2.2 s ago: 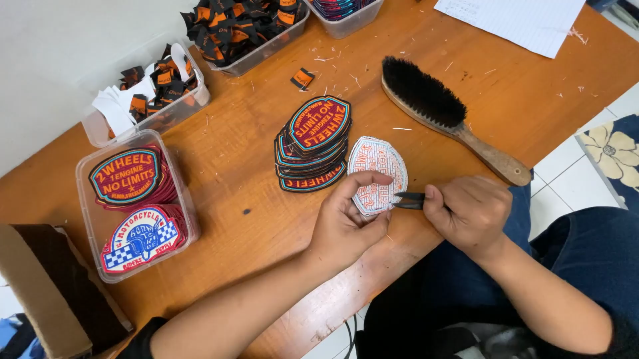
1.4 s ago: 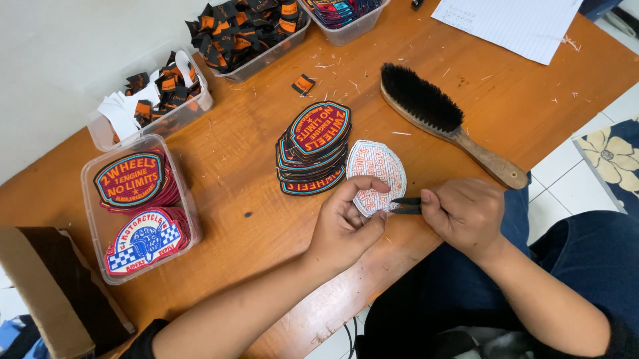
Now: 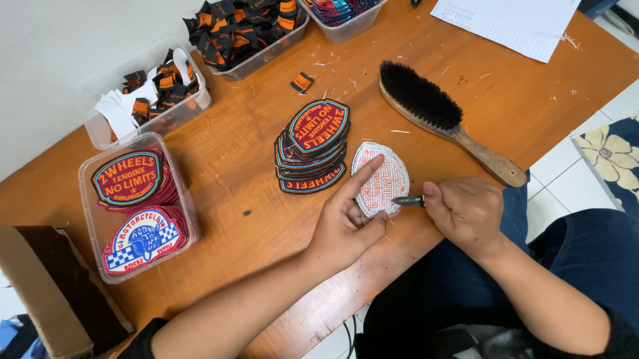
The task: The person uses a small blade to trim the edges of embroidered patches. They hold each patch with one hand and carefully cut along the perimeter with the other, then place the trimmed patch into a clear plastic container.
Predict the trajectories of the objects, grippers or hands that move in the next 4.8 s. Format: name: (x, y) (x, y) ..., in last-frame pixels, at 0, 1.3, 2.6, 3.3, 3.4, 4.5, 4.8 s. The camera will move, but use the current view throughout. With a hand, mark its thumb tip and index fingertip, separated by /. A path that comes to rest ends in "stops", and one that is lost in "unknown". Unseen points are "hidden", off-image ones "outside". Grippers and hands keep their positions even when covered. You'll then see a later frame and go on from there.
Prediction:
embroidered 2 Wheels patch with white backing: (380, 179) (382, 179) (387, 193) (386, 200) (382, 193) (360, 174) (367, 177)
small black thread snips: (417, 201) (432, 200) (442, 176) (449, 162) (435, 177) (444, 173) (426, 184)
left hand: (381, 218)/(379, 158) (392, 218)/(371, 148) (394, 215)/(384, 164) (365, 191)/(384, 184) (356, 180)/(374, 163) (330, 172)/(329, 141) (344, 174)/(340, 138)
right hand: (427, 178)/(448, 217) (409, 214)/(436, 202) (414, 178)/(414, 191) (421, 163)/(414, 164) (399, 192)/(408, 167) (425, 163)/(412, 176) (401, 174)/(399, 182)

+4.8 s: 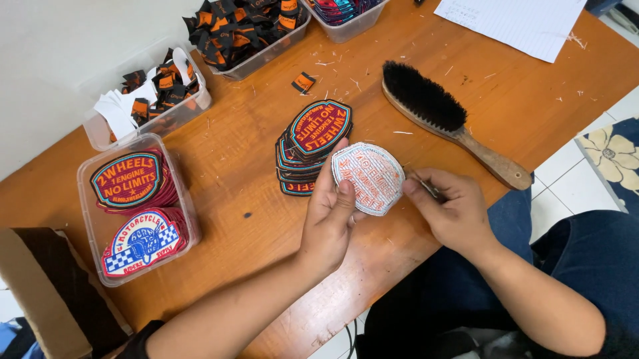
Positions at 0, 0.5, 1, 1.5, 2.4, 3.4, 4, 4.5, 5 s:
embroidered 2 Wheels patch with white backing: (368, 179) (380, 188) (359, 185) (358, 191) (358, 191) stops
small black thread snips: (428, 187) (438, 177) (408, 194) (388, 208) (389, 208) (388, 211) stops
left hand: (345, 177)/(341, 140) (362, 188)/(362, 153) (337, 178)/(336, 150) (337, 177)/(342, 151) stops
right hand: (403, 177)/(401, 185) (401, 182)/(407, 172) (394, 200)/(396, 174) (381, 213)/(374, 197) (381, 212)/(374, 199) (384, 214)/(372, 201) (385, 211)/(371, 204) (386, 210)/(373, 204) (385, 212)/(371, 209)

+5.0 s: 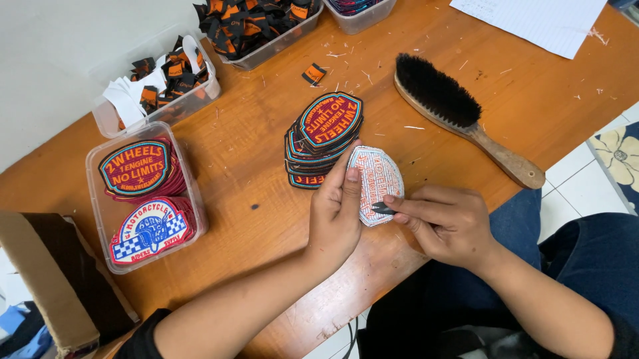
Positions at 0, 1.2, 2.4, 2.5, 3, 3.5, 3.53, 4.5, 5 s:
embroidered 2 Wheels patch with white backing: (374, 185) (372, 182) (369, 177) (369, 176) (371, 176) (373, 177) (373, 177) (399, 196) (412, 180)
small black thread snips: (396, 209) (399, 211) (399, 206) (400, 206) (404, 205) (420, 196) (427, 194) (447, 190) (468, 181)
left hand: (353, 170)/(357, 142) (350, 170)/(348, 138) (349, 170)/(335, 135) (348, 171)/(334, 137) (350, 172)/(333, 134) (355, 172)/(338, 133) (355, 172)/(338, 133) (410, 213)/(393, 162) (404, 209)/(388, 157)
right hand: (397, 208)/(383, 203) (400, 209)/(389, 201) (400, 203)/(391, 204) (400, 202)/(391, 203) (402, 200)/(396, 198) (411, 191)/(406, 182) (418, 186)/(412, 175) (428, 178)/(422, 191) (450, 170)/(442, 182)

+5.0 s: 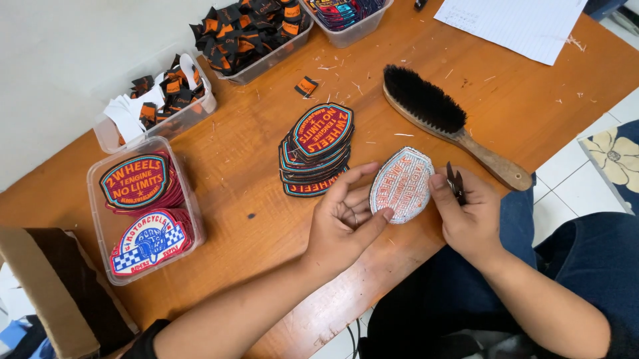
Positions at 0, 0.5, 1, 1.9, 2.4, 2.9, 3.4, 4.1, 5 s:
embroidered 2 Wheels patch with white backing: (401, 185) (402, 186) (405, 183) (405, 198) (403, 195) (402, 195) (398, 190) (397, 189) (390, 191)
small black thread snips: (455, 185) (455, 185) (464, 197) (455, 195) (450, 193) (448, 199) (486, 173) (463, 184) (452, 188)
left hand: (394, 213)/(377, 164) (381, 214)/(373, 162) (379, 203)/(374, 170) (390, 211)/(383, 169) (383, 209)/(378, 168) (387, 208)/(382, 165) (367, 194)/(368, 157) (383, 207)/(368, 158) (350, 191)/(358, 155)
right hand: (437, 175)/(431, 187) (436, 175)/(429, 191) (423, 197)/(436, 202) (410, 208)/(433, 216) (414, 196)/(424, 202) (425, 191)/(427, 206) (470, 163)/(446, 189) (437, 175)/(432, 183) (427, 180)/(425, 192)

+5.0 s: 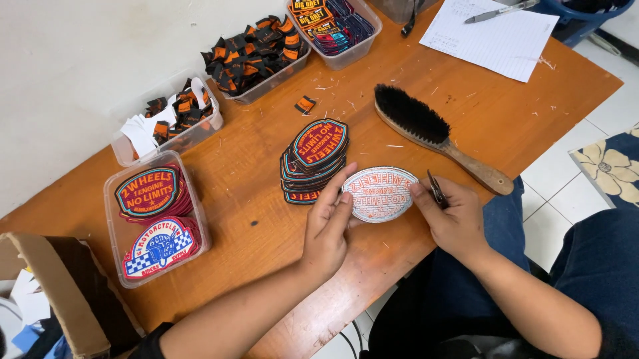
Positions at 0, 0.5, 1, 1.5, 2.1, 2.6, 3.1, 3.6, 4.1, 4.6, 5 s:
embroidered 2 Wheels patch with white backing: (380, 194) (384, 193) (381, 191) (375, 176) (371, 176) (372, 177) (374, 180) stops
small black thread snips: (437, 190) (441, 187) (446, 182) (398, 202) (395, 204) stops
left hand: (344, 194)/(351, 163) (364, 217)/(353, 160) (366, 215)/(341, 157) (369, 207)/(342, 157) (367, 208)/(338, 159) (369, 210)/(340, 160) (373, 212)/(342, 161) (370, 211)/(338, 159) (373, 215)/(346, 163) (374, 216)/(349, 163) (370, 213)/(343, 162)
right hand: (414, 184)/(413, 196) (417, 181)/(414, 193) (419, 183)/(431, 161) (394, 207)/(389, 187) (391, 204)/(381, 197) (390, 207)/(380, 199) (389, 205)/(380, 200) (388, 205)/(383, 198) (388, 207)/(383, 203) (389, 208)/(384, 205) (388, 208)/(385, 198)

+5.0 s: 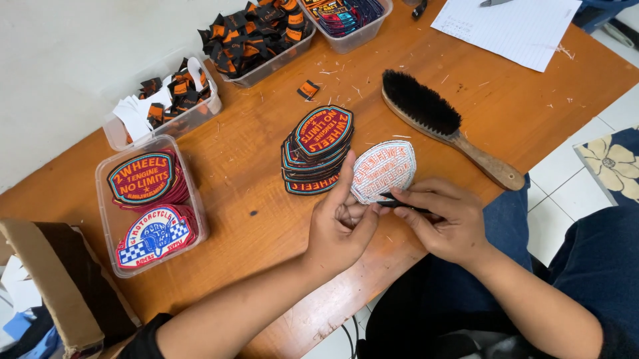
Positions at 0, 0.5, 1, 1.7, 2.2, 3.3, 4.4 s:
embroidered 2 Wheels patch with white backing: (383, 174) (384, 175) (384, 176) (392, 182) (388, 182) (403, 188) (369, 196)
small black thread snips: (403, 203) (400, 205) (445, 184) (448, 186) (454, 186) (453, 190) (425, 190)
left hand: (376, 208)/(349, 153) (377, 212)/(354, 155) (381, 212)/(354, 154) (363, 192)/(365, 158) (362, 191)/(361, 157) (390, 209)/(365, 158) (389, 196)/(381, 184)
right hand: (396, 203)/(393, 193) (394, 204)/(390, 199) (429, 180)/(441, 152) (437, 177)/(428, 191) (438, 175)/(428, 190) (430, 182)/(427, 186) (398, 196)/(404, 196)

